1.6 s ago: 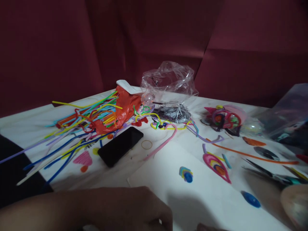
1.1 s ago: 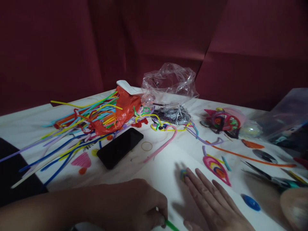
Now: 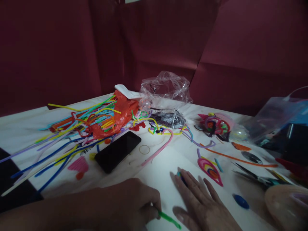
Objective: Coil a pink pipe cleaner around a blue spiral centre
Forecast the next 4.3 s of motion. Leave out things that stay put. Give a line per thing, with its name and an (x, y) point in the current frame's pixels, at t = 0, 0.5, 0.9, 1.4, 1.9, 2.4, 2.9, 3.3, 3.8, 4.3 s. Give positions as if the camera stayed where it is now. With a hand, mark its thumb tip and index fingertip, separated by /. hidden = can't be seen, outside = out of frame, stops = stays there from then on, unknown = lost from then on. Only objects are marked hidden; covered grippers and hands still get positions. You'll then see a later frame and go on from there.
short green pipe cleaner: (167, 218) (153, 158) (119, 124) hidden hidden hidden hidden hidden hidden hidden
bent purple pipe cleaner: (201, 146) (196, 144) (186, 132) (184, 129) (173, 161) (168, 169) (171, 177) (177, 195) (173, 210) (178, 228)
left hand: (154, 213)/(159, 223) (146, 160)/(145, 167) (117, 126)/(111, 130) (136, 128)/(136, 129) (171, 143)/(168, 150) (171, 145)/(169, 150) (171, 153)/(168, 160) (178, 160)/(177, 168) (182, 172)/(176, 179) (188, 185)/(188, 191)
right hand: (181, 206)/(176, 178) (196, 150)/(203, 152) (186, 137)/(190, 137) (182, 131)/(184, 130) (166, 147)/(165, 151) (162, 152)/(162, 154) (171, 147)/(171, 155) (178, 157)/(176, 162) (181, 165)/(180, 173) (184, 170)/(182, 175)

